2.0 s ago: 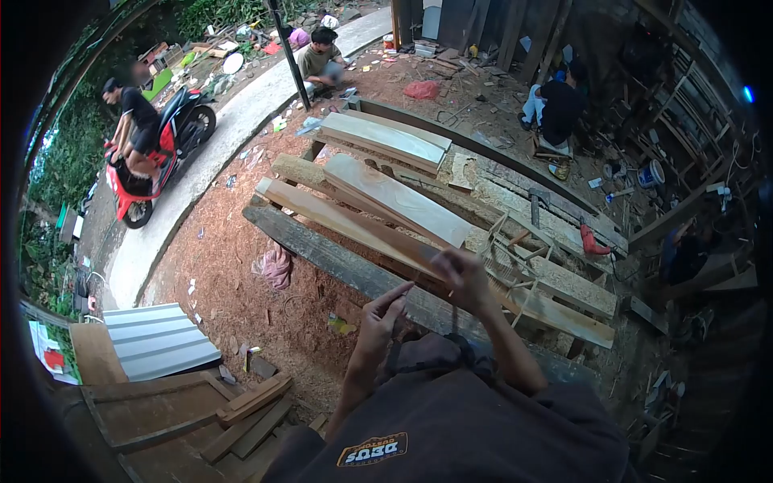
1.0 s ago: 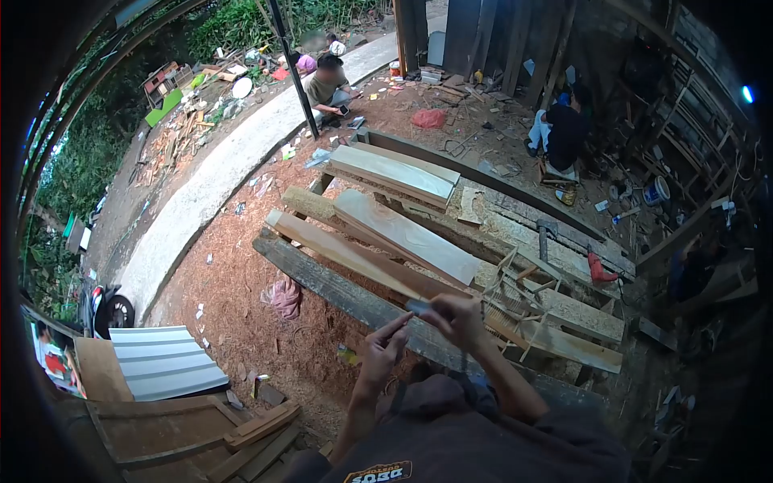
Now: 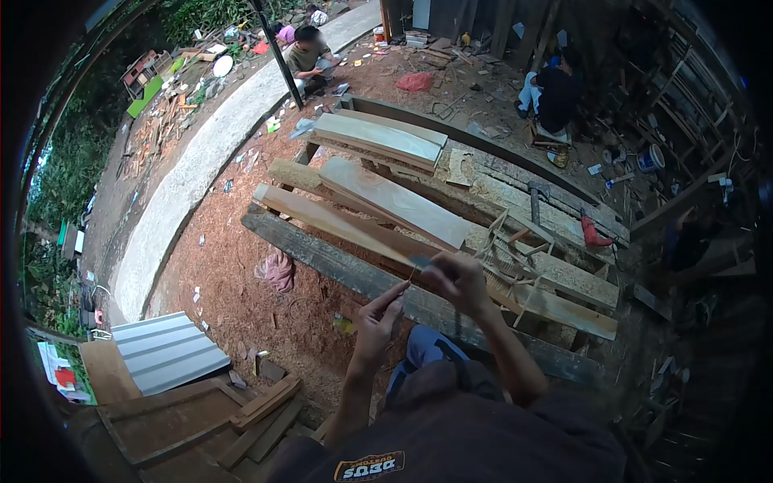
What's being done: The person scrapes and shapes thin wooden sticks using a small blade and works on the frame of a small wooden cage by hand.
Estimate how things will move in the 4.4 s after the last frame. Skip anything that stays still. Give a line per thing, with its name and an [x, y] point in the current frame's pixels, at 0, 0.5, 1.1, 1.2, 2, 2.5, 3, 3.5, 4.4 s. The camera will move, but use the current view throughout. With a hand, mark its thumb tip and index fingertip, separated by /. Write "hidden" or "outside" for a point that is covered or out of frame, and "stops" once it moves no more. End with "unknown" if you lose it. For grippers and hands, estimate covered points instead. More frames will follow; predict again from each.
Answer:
small knife with dark blade: [425, 263] [426, 260] [484, 214] [494, 216] [518, 211] [499, 223] [495, 244] [523, 231] [535, 238]
thin wooden stick: [408, 283] [413, 272] [453, 264] [454, 262] [480, 239] [483, 234] [484, 249] [498, 248] [503, 259]
left hand: [401, 301]/[408, 285] [409, 286]/[413, 268] [449, 280]/[449, 264] [453, 278]/[453, 264] [479, 251]/[477, 238] [481, 244]/[482, 233] [485, 256]/[486, 245] [490, 260]/[495, 250] [498, 263]/[503, 260]
right hand: [425, 270]/[431, 267] [427, 271]/[442, 266] [480, 222]/[485, 228] [491, 227]/[495, 232] [516, 214]/[516, 219] [506, 231]/[509, 230] [506, 240]/[508, 241] [524, 233]/[526, 235] [536, 243]/[536, 251]

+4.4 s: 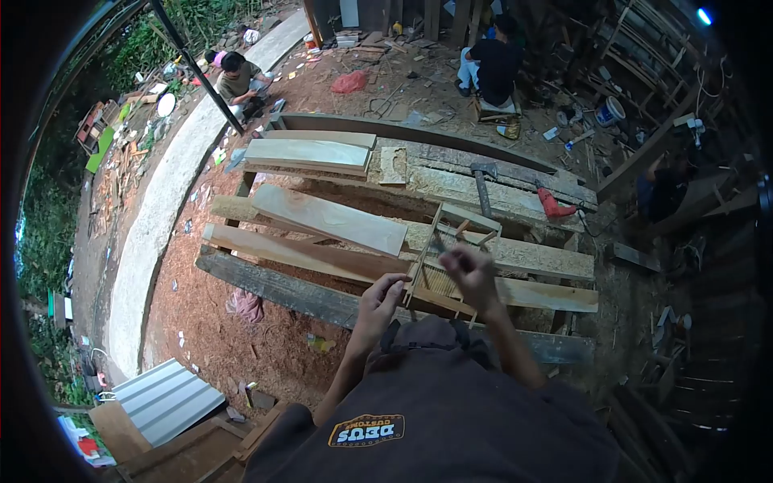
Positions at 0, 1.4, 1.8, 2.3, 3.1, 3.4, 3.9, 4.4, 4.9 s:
small knife with dark blade: [441, 250] [454, 218] [472, 220] [436, 256] [421, 255] [422, 253] [425, 245] [437, 209] [414, 243]
thin wooden stick: [407, 280] [413, 260] [419, 261] [418, 259] [413, 263] [415, 262] [415, 244] [421, 214] [421, 236]
left hand: [401, 286]/[409, 280] [408, 265]/[415, 263] [415, 266]/[420, 264] [413, 266]/[419, 261] [410, 261]/[416, 247] [413, 260]/[420, 251] [410, 249]/[420, 238] [410, 226]/[420, 214] [411, 243]/[423, 230]
right hand: [440, 258]/[447, 263] [451, 223]/[455, 234] [466, 228]/[468, 234] [439, 264]/[443, 264] [433, 249]/[441, 249] [425, 260]/[436, 260] [425, 254]/[442, 248] [435, 217]/[454, 225] [412, 252]/[427, 251]

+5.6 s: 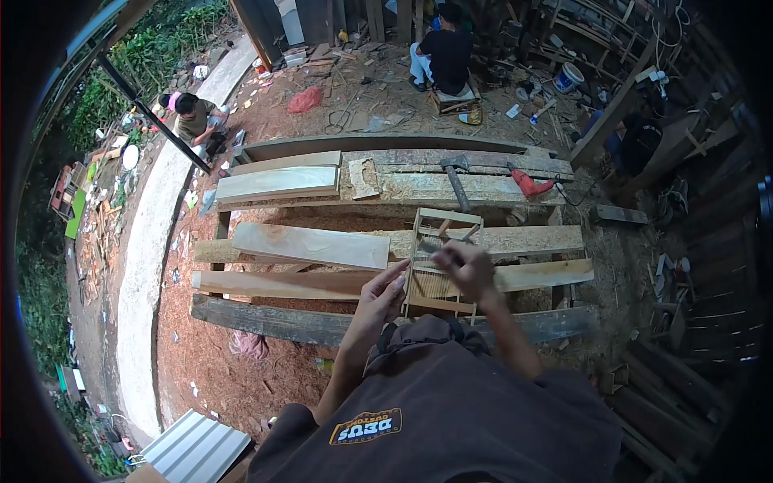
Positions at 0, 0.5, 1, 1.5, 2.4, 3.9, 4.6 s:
small knife with dark blade: [432, 249] [414, 269] [412, 261] [431, 254] [442, 258] [416, 253] [447, 222]
thin wooden stick: [408, 266] [404, 281] [408, 272] [409, 268] [408, 277] [407, 275] [415, 270]
right hand: [432, 257]/[444, 259] [413, 278]/[431, 268] [413, 272]/[428, 269] [418, 261]/[417, 264] [437, 263]/[441, 257] [432, 265]/[423, 245] [460, 233]/[456, 213]

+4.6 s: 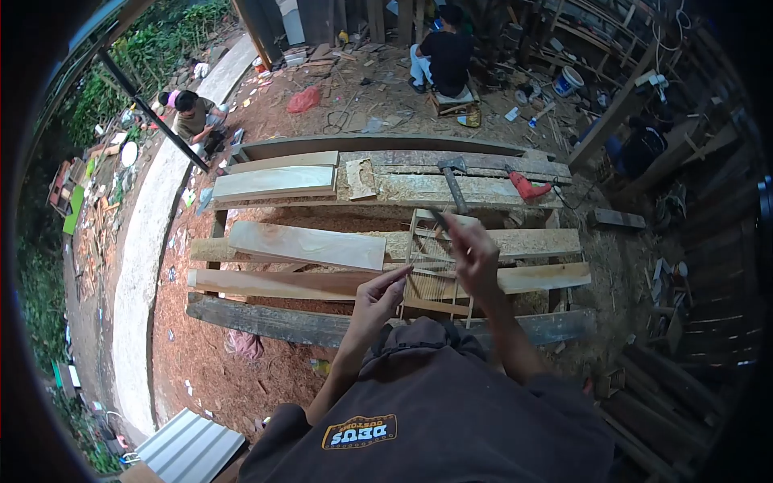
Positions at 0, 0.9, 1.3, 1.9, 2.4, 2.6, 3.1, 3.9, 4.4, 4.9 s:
small knife with dark blade: [442, 222] [422, 234] [412, 248] [422, 243] [434, 231] [408, 262] [444, 236] [411, 235] [402, 262] [421, 236]
thin wooden stick: [409, 270] [414, 261] [412, 262] [415, 266] [413, 270] [411, 273] [415, 276] [382, 281] [401, 275] [398, 284]
left hand: [403, 281]/[411, 267] [408, 271]/[415, 258] [410, 269]/[415, 256] [408, 279]/[415, 264] [404, 282]/[412, 270] [405, 279]/[414, 270] [408, 285]/[413, 274] [376, 292]/[379, 278] [395, 285]/[402, 271] [389, 290]/[398, 279]
right hand: [456, 234]/[451, 214] [436, 254]/[432, 227] [432, 262]/[424, 239] [436, 261]/[428, 236] [441, 249]/[442, 228] [427, 274]/[415, 255] [450, 252]/[446, 229] [427, 254]/[417, 228] [428, 268]/[416, 248] [433, 252]/[427, 230]

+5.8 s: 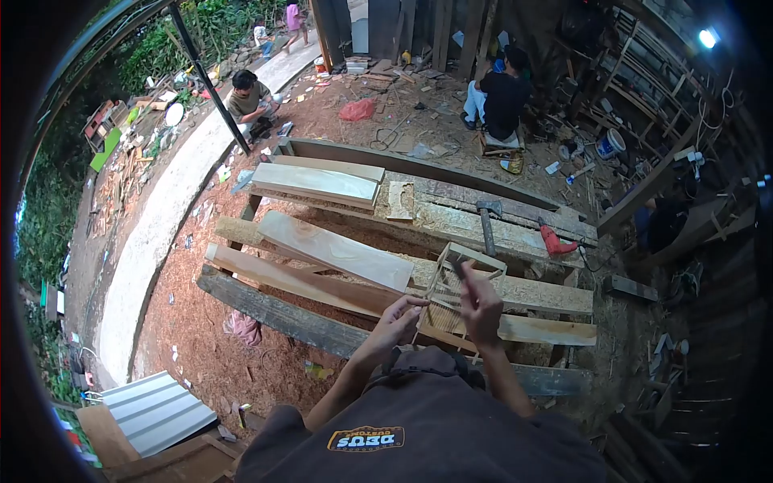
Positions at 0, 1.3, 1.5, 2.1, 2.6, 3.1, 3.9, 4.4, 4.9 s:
small knife with dark blade: [459, 268] [463, 258] [446, 271] [459, 262] [433, 281] [396, 318] [368, 328] [357, 311] [383, 306]
thin wooden stick: [426, 304] [429, 297] [430, 296] [431, 304] [416, 310] [400, 334] [363, 353] [352, 333] [373, 321]
left hand: [420, 308]/[428, 303] [421, 305]/[430, 294] [422, 300]/[429, 293] [424, 308]/[433, 301] [406, 318]/[414, 309] [395, 341]/[401, 333] [356, 367]/[361, 353] [343, 353]/[350, 337] [358, 353]/[363, 337]
right hand: [466, 286]/[466, 264] [468, 272]/[470, 253] [457, 283]/[455, 263] [464, 278]/[467, 256] [444, 295]/[440, 277] [412, 328]/[405, 313] [381, 340]/[376, 323] [361, 327]/[366, 307] [401, 319]/[392, 301]

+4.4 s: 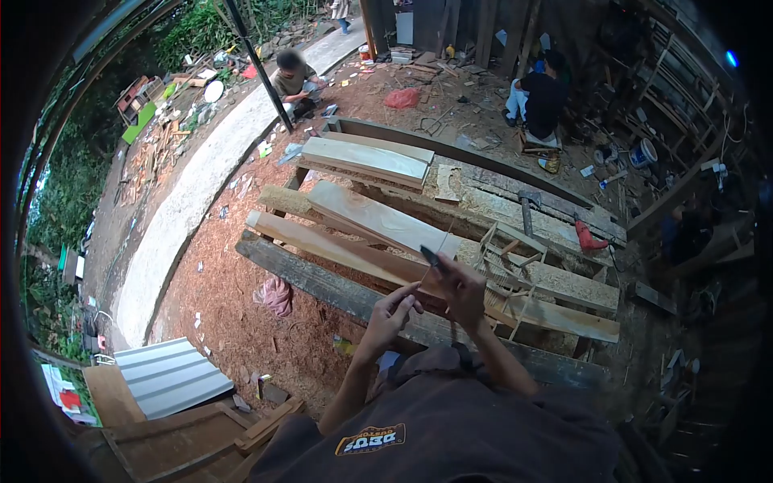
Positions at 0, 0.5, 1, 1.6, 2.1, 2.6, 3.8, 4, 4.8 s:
small knife with dark blade: [431, 257] [455, 254] [462, 281] [478, 284] [527, 248] [517, 263] [483, 244] [448, 275] [441, 258]
thin wooden stick: [422, 280] [442, 271] [451, 301] [467, 296] [484, 286] [464, 288] [462, 269] [454, 277] [446, 241]
left hand: [412, 299]/[418, 285] [425, 301]/[430, 287] [442, 315]/[446, 300] [466, 303]/[467, 291] [479, 293]/[482, 284] [460, 296]/[461, 287] [448, 284]/[456, 281] [445, 284]/[452, 275] [427, 266]/[432, 264]
right hand: [433, 273]/[440, 254] [469, 269]/[465, 249] [478, 290]/[471, 274] [497, 288]/[491, 273] [529, 265]/[530, 247] [516, 277]/[514, 263] [485, 262]/[487, 242] [463, 284]/[459, 262] [451, 263]/[450, 239]

